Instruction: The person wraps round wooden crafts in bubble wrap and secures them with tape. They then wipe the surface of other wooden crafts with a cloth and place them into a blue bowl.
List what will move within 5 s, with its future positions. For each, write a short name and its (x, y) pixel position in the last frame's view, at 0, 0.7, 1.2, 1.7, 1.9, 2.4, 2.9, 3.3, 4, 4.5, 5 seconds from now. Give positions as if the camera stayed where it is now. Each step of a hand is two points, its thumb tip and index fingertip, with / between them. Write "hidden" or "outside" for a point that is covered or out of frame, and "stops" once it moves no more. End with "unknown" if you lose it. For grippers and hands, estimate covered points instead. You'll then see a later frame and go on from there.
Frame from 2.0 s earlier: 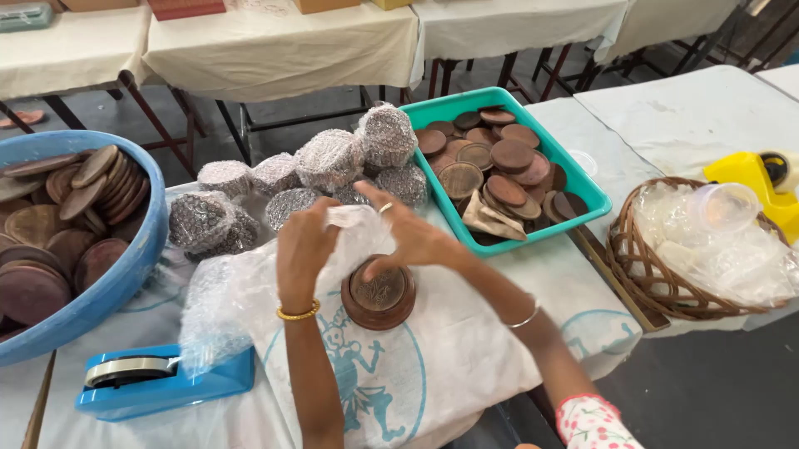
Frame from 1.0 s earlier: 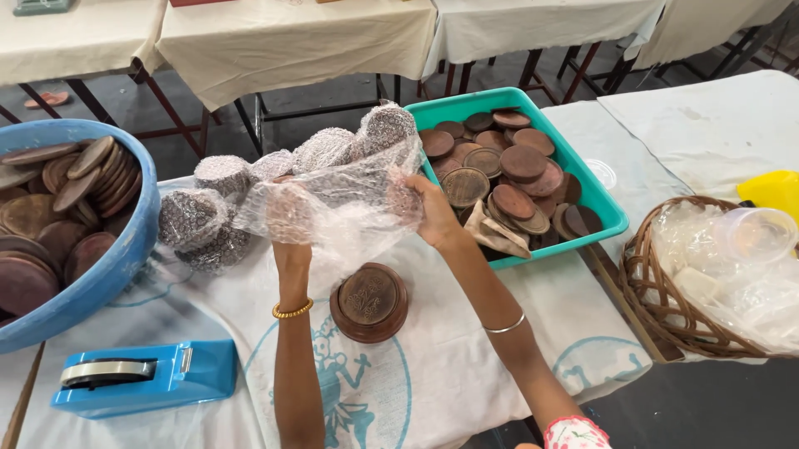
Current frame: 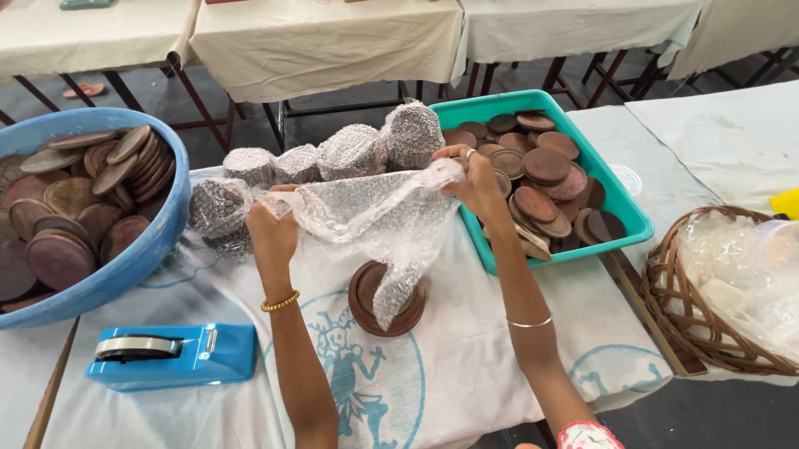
bubble wrap sheet: (375, 224) (366, 287) (378, 301) (381, 299) (376, 305) (375, 292) (380, 278) (378, 277) (377, 274) (378, 273) (382, 243)
stack of round wooden discs: (385, 299) (385, 299) (385, 299) (376, 298) (372, 294) (374, 285) (381, 275) (378, 274) (379, 270) (380, 272) (383, 242)
left hand: (296, 201)/(299, 190) (320, 250)/(297, 239) (328, 226)/(315, 238) (293, 217)/(286, 217) (323, 191)/(296, 169) (381, 308)/(375, 235) (376, 319)/(364, 224) (367, 322)/(361, 229) (367, 318)/(354, 231) (369, 312)/(353, 234) (370, 276)/(345, 210)
right hand: (435, 179)/(438, 154) (438, 216)/(446, 200) (386, 266)/(396, 248) (404, 333)/(345, 264) (400, 327)/(342, 265) (392, 315)/(367, 239) (408, 306)/(378, 228) (408, 305)/(380, 226) (408, 297)/(383, 234) (408, 297)/(386, 235) (409, 271)/(403, 195)

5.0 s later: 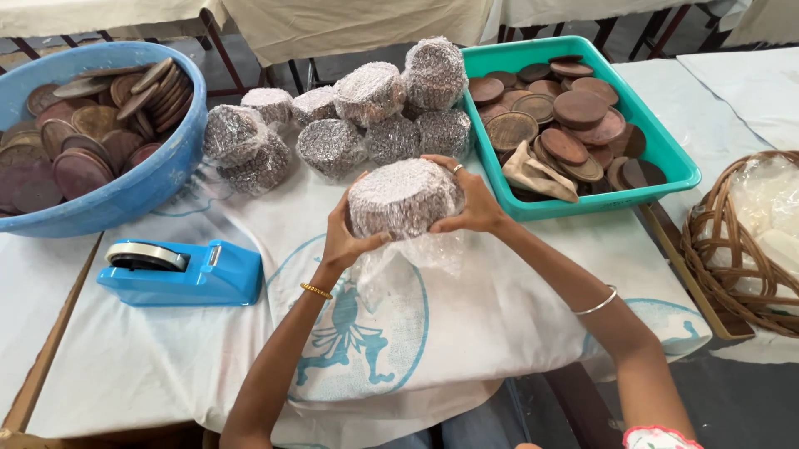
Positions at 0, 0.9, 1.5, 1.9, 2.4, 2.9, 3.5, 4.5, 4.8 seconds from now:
bubble wrap sheet: (403, 206) (405, 225) (394, 224) (388, 215) (392, 209) (383, 213) (381, 222) stops
stack of round wooden discs: (403, 200) (405, 223) (396, 221) (392, 212) (397, 207) (394, 206) (394, 211) (382, 210) (390, 211)
left hand: (389, 237)/(368, 172) (378, 226)/(372, 211) (376, 238)/(363, 210) (367, 231)/(364, 226) (360, 218)/(359, 209) (336, 214)/(344, 202) (364, 249)/(360, 216) (374, 229)/(358, 208) (385, 241)/(370, 211)
right hand: (429, 233)/(427, 157) (429, 202)/(455, 231) (420, 208)/(448, 231) (419, 193)/(454, 222) (471, 158)/(439, 168) (457, 216)/(430, 177) (440, 229)/(425, 181) (406, 231)/(411, 190) (390, 227)/(404, 164)

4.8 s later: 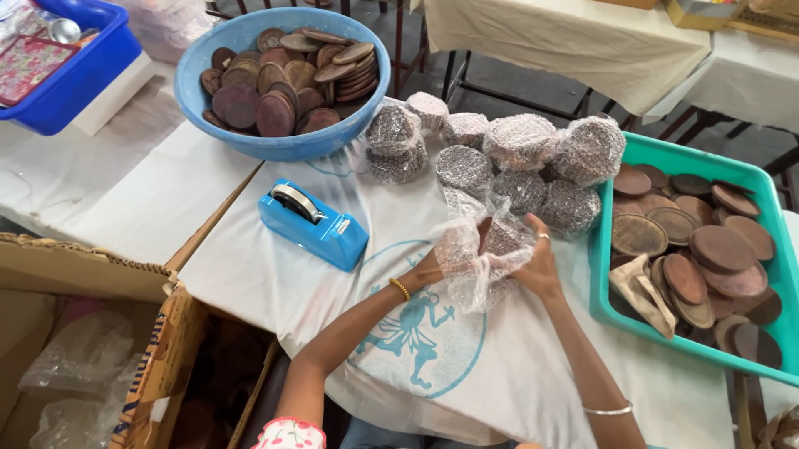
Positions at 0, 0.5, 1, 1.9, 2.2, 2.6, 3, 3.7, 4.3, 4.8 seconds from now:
bubble wrap sheet: (481, 251) (475, 250) (480, 250) (484, 241) (489, 243) (485, 238) (489, 239) stops
left hand: (474, 269)/(472, 233) (464, 283)/(474, 242) (462, 277)/(471, 227) (491, 276)/(485, 235) (489, 265)/(484, 234) (485, 264)/(480, 234) (488, 264)/(483, 233) (487, 265)/(480, 231) (480, 239)/(481, 237) (479, 237)/(483, 231)
right hand: (487, 264)/(527, 215) (505, 234)/(522, 236) (513, 234)/(528, 236) (518, 226)/(529, 220) (519, 235)/(532, 213) (506, 267)/(528, 225) (510, 269)/(530, 229) (517, 260)/(536, 225) (509, 247)/(516, 235) (512, 253)/(503, 243)

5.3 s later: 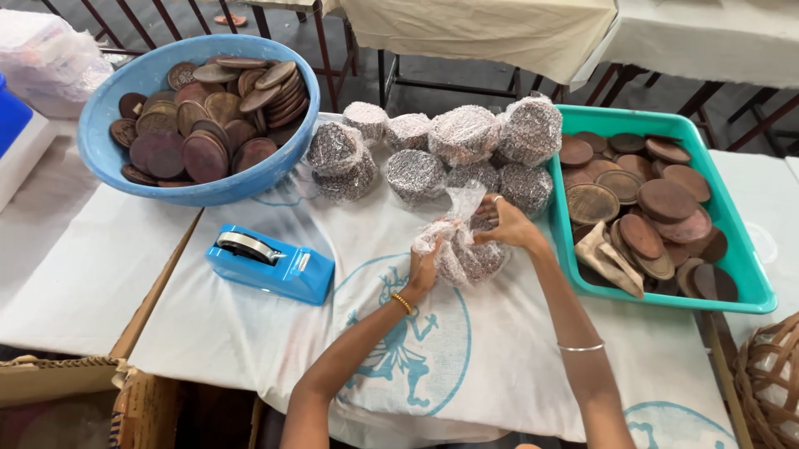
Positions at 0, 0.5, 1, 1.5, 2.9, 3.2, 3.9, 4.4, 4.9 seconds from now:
bubble wrap sheet: (462, 243) (469, 252) (467, 251) (472, 250) (473, 249) (477, 250) (478, 244) (485, 247) (504, 256)
stack of round wooden discs: (469, 251) (474, 260) (474, 258) (477, 257) (477, 258) (479, 258) (479, 248) (487, 253) (503, 260)
left hand: (442, 237)/(445, 221) (442, 236)/(452, 228) (441, 237)/(451, 228) (449, 237)/(456, 227) (467, 236)/(463, 227) (472, 233)/(463, 223) (506, 271)/(504, 241) (523, 293)/(515, 267) (510, 251)/(513, 241)
right hand: (473, 242)/(479, 203) (480, 254)/(483, 212) (476, 247)/(477, 217) (476, 248)/(486, 231) (489, 250)/(488, 225) (494, 272)/(488, 243) (506, 252)/(509, 231) (515, 261)/(501, 241) (511, 261)/(511, 250)

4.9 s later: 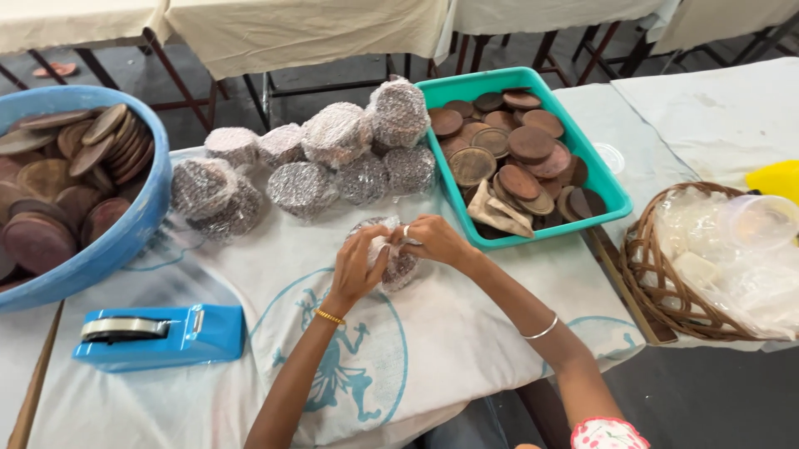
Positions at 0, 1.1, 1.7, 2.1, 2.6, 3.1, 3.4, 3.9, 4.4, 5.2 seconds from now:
bubble wrap sheet: (387, 252) (389, 258) (384, 258) (381, 259) (391, 250) (392, 242) (388, 239) (381, 233) (390, 234) (396, 237)
stack of round wooden discs: (387, 256) (389, 261) (385, 260) (381, 262) (390, 253) (392, 245) (388, 242) (381, 236) (390, 237) (395, 241)
strip of clear tape: hidden hidden hidden hidden hidden hidden (135, 307) (187, 298) (219, 295) (239, 284)
left hand: (387, 246)/(386, 236) (391, 257)/(393, 238) (395, 265)/(391, 239) (392, 258)/(389, 241) (396, 257)/(391, 239) (399, 248)/(394, 232) (398, 244)/(392, 229) (388, 241)/(384, 225) (396, 244)/(392, 228) (400, 241)/(395, 225)
right hand: (399, 253)/(395, 243) (398, 253)/(407, 237) (404, 265)/(398, 239) (401, 264)/(396, 239) (206, 317)/(210, 295) (171, 310)/(192, 310) (141, 310)/(162, 310) (225, 307)/(242, 309) (230, 303)/(247, 300) (239, 284)/(247, 280)

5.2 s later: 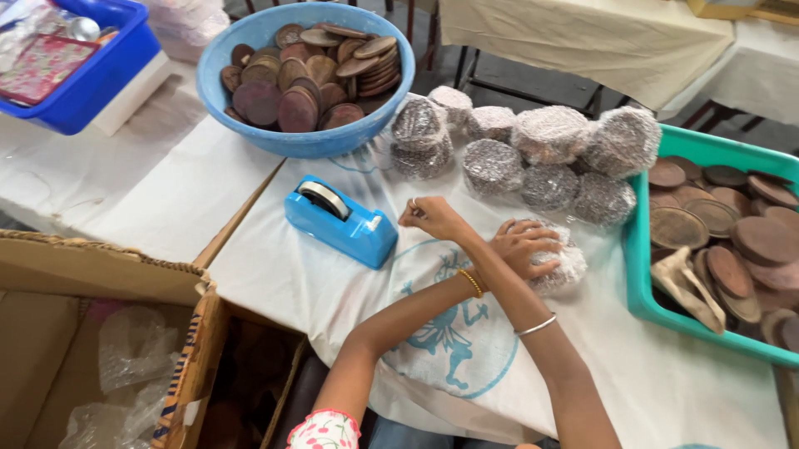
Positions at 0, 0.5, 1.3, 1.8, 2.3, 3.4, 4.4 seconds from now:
bubble wrap sheet: (552, 261) (545, 266) (537, 258) (539, 258) (538, 257) (527, 257) (528, 248)
stack of round wooden discs: (549, 263) (545, 269) (536, 262) (538, 262) (537, 261) (526, 260) (527, 252)
strip of clear tape: (399, 224) (545, 233) (537, 246) (541, 245) (540, 243) stops
left hand: (554, 266)/(557, 249) (550, 267)/(545, 246) (542, 267)/(548, 243) (545, 266)/(549, 241) (537, 248)/(546, 240) (527, 243)/(515, 204) (520, 260)/(528, 200)
right hand: (400, 224)/(407, 224) (549, 221)/(546, 233) (540, 255)/(563, 264) (540, 258)/(575, 267) (541, 258)/(578, 268) (567, 261)/(574, 256) (563, 263)/(569, 229)

